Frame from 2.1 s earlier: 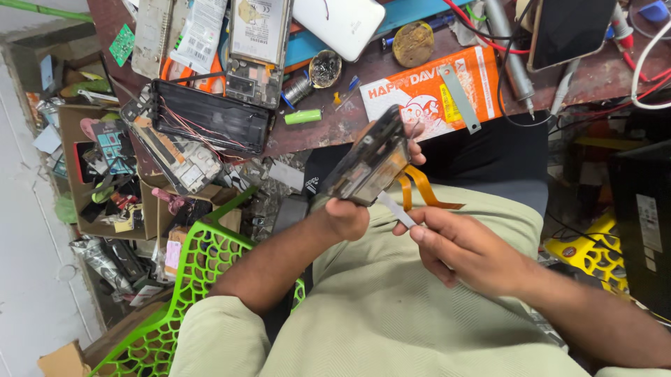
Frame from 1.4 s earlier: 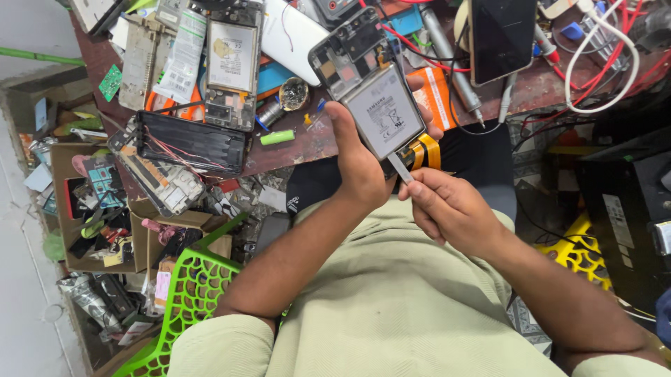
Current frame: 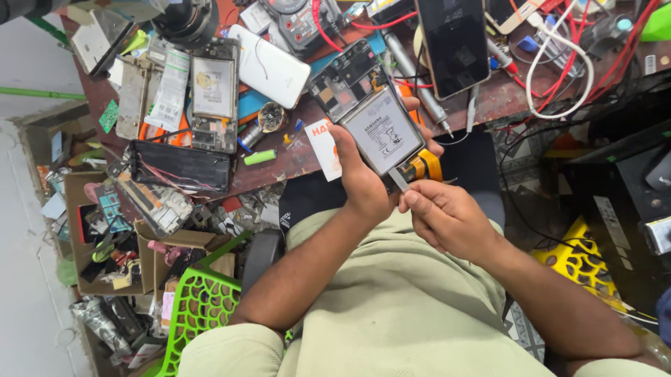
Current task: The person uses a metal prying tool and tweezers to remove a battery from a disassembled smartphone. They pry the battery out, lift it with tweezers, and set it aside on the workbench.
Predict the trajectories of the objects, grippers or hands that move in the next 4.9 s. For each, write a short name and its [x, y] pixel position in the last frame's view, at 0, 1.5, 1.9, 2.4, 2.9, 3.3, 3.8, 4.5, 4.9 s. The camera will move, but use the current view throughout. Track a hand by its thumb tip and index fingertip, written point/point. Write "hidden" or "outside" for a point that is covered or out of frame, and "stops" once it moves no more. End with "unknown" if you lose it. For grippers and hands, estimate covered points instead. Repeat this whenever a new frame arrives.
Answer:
black phone chassis with orange flex cables: [366, 109] [381, 136] [378, 143] [372, 160] [376, 159] [382, 159] [385, 154] [381, 150] [378, 151]
silver Samsung battery: [383, 130] [389, 160] [392, 166] [389, 182] [396, 183] [403, 185] [403, 180] [401, 173] [401, 175]
metal tweezers: [402, 183] [393, 204] [395, 211] [397, 234] hidden hidden hidden hidden hidden
left hand: [322, 130]/[414, 109] [340, 169]/[401, 103] [326, 174]/[405, 112] [302, 181]/[409, 164] [305, 185]/[400, 128] [305, 182]/[411, 138] [308, 171]/[413, 143] [324, 184]/[416, 147] [320, 198]/[426, 157]
right hand: [412, 195]/[403, 214] [405, 216]/[396, 239] [406, 223]/[400, 244] [406, 239]/[401, 255] [405, 233]/[421, 262] [412, 237]/[418, 257] [422, 237]/[425, 259] [417, 219]/[409, 226] [415, 218]/[408, 221]

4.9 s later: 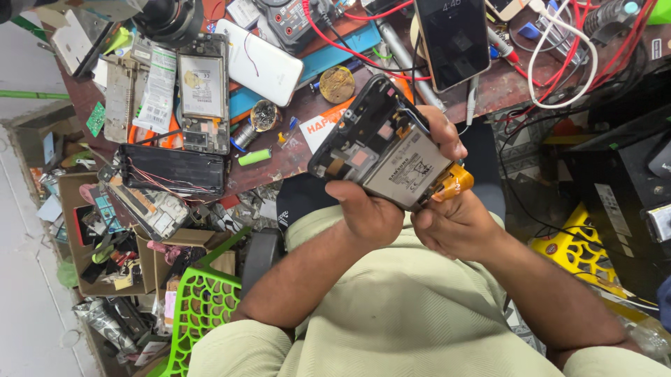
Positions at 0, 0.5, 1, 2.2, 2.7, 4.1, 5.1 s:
black phone chassis with orange flex cables: [384, 146] [386, 154] [387, 159] [391, 160] [391, 167] [381, 179] [387, 190]
silver Samsung battery: [409, 171] [413, 176] [412, 178] [418, 184] [416, 188] [408, 196] [416, 205]
metal tweezers: hidden [422, 213] [423, 215] [426, 222] [424, 225] [423, 233] hidden
left hand: [322, 199]/[436, 150] [327, 209]/[438, 149] [331, 219]/[437, 153] [328, 206]/[441, 162] [328, 217]/[436, 155] [327, 235]/[422, 164] [337, 245]/[433, 167]
right hand: [424, 213]/[417, 216] [430, 218]/[435, 243] [432, 219]/[448, 255] [430, 229]/[436, 249] [431, 231]/[437, 254] [428, 237]/[442, 267] [427, 242]/[431, 264]

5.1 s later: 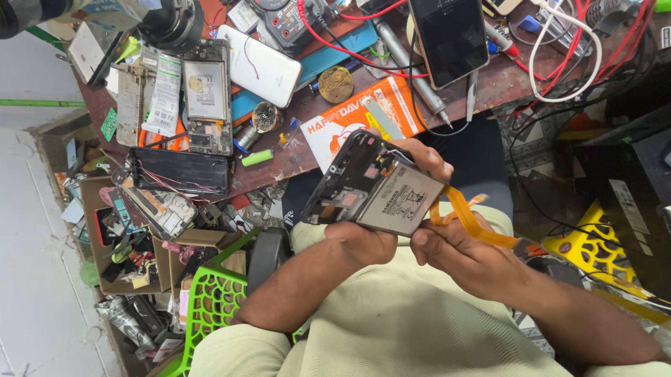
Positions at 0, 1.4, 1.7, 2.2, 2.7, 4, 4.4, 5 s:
black phone chassis with orange flex cables: [372, 185] [384, 149] [376, 151] [356, 139] [372, 135] [393, 133] [250, 203] [270, 190]
silver Samsung battery: [402, 200] [400, 169] [475, 119] [502, 120] [545, 99] [448, 152] [484, 120] [335, 125]
metal tweezers: hidden [410, 244] [528, 166] [643, 77] [605, 79] [531, 154] [591, 134] [366, 159]
left hand: [322, 240]/[419, 162] [347, 135]/[405, 144] [344, 123]/[393, 136] [355, 115]/[380, 106] [319, 97]/[382, 97] [415, 160]/[406, 148] [235, 182]/[241, 178] [258, 191]/[211, 149]
right hand: [419, 236]/[424, 258] [399, 210]/[417, 186] [516, 138]/[522, 126] [581, 98]/[549, 130] [566, 117]/[540, 106] [458, 174]/[472, 144] [492, 132]/[503, 131] [362, 150]/[348, 140]

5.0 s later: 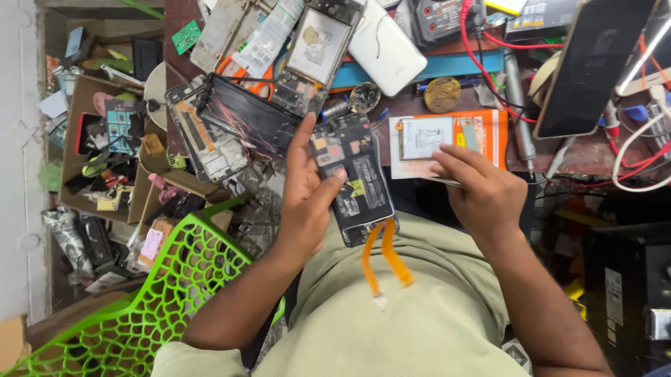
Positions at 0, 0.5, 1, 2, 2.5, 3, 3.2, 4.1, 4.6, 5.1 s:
black phone chassis with orange flex cables: [354, 178] [422, 207] [436, 216] hidden hidden hidden hidden hidden hidden hidden
metal tweezers: [449, 182] [506, 223] [483, 228] hidden hidden hidden hidden [568, 177] [556, 218] [579, 206]
backless gray phone with yellow-stained battery: [317, 55] [317, 55] [317, 55] [317, 55] [317, 55] [323, 52] [321, 52] [455, 199] [480, 211] [477, 221]
left hand: [342, 175]/[310, 115] [401, 184]/[388, 152] [441, 244]/[405, 159] [434, 210]/[443, 205] [379, 158]/[382, 151] [337, 85]/[286, 25] [332, 93]/[285, 33] [444, 202]/[470, 183] [465, 260]/[459, 167] [425, 182]/[441, 158]
right hand: [446, 171]/[439, 158] [461, 246]/[452, 226] [455, 239]/[449, 228] unknown

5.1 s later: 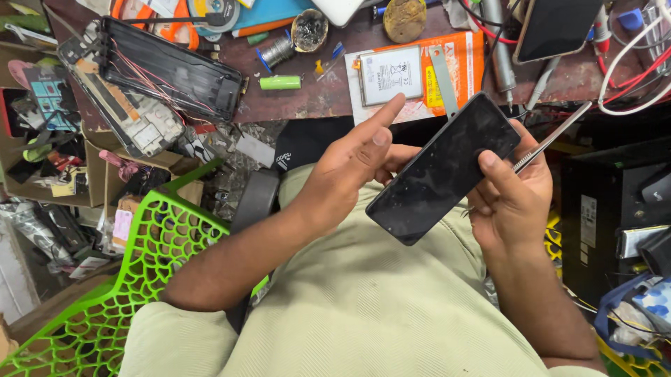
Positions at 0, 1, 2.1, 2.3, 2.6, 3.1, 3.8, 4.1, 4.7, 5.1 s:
metal tweezers: [550, 139] [556, 153] [567, 140] [569, 140] [566, 141] [648, 313] [510, 154] [408, 203] [410, 190] [386, 185]
backless gray phone with yellow-stained battery: [443, 169] [445, 165] [454, 161] [458, 161] [458, 163] [475, 203] [352, 141] [346, 134] [353, 130] [313, 125]
left hand: [379, 133]/[401, 101] [400, 176]/[403, 113] [384, 186]/[411, 110] [385, 193]/[415, 113] [387, 197]/[418, 116] [354, 137]/[391, 93] [282, 102]/[398, 125] [301, 103]/[386, 123] [328, 115]/[374, 112] [274, 116]/[333, 106]
right hand: [487, 159]/[509, 125] [474, 165]/[512, 133] [490, 154]/[520, 125] [492, 155]/[524, 127] [493, 155]/[521, 127] [531, 235]/[551, 224] [475, 177]/[491, 156] [425, 211]/[421, 194] [417, 194]/[391, 177] [401, 192]/[380, 171]

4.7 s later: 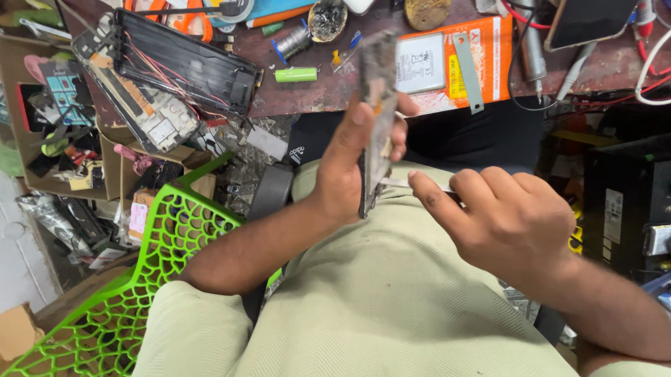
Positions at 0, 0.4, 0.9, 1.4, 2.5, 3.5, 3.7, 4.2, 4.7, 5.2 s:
metal tweezers: [435, 188] [409, 183] [430, 192] [432, 206] [456, 203] [416, 181] [419, 186] [425, 199] [422, 191] [420, 211]
backless gray phone with yellow-stained battery: [377, 126] [335, 121] [356, 127] [354, 139] [385, 156] [337, 157] [387, 200] [376, 171] [382, 175] [379, 139]
left hand: [352, 110]/[398, 107] [294, 112]/[355, 101] [322, 117]/[378, 108] [301, 118]/[375, 109] [349, 180]/[403, 133] [300, 216]/[369, 128] [345, 258]/[389, 154] [320, 211]/[421, 150] [337, 231]/[428, 158] [327, 167]/[402, 120]
right hand: [443, 192]/[416, 175] [425, 191]/[404, 168] [444, 196]/[414, 175] [445, 209]/[420, 188] [477, 203]/[448, 184] [423, 194]/[413, 166] [426, 199]/[411, 192] [428, 211]/[414, 204] [427, 202]/[409, 204] [426, 218]/[421, 198]

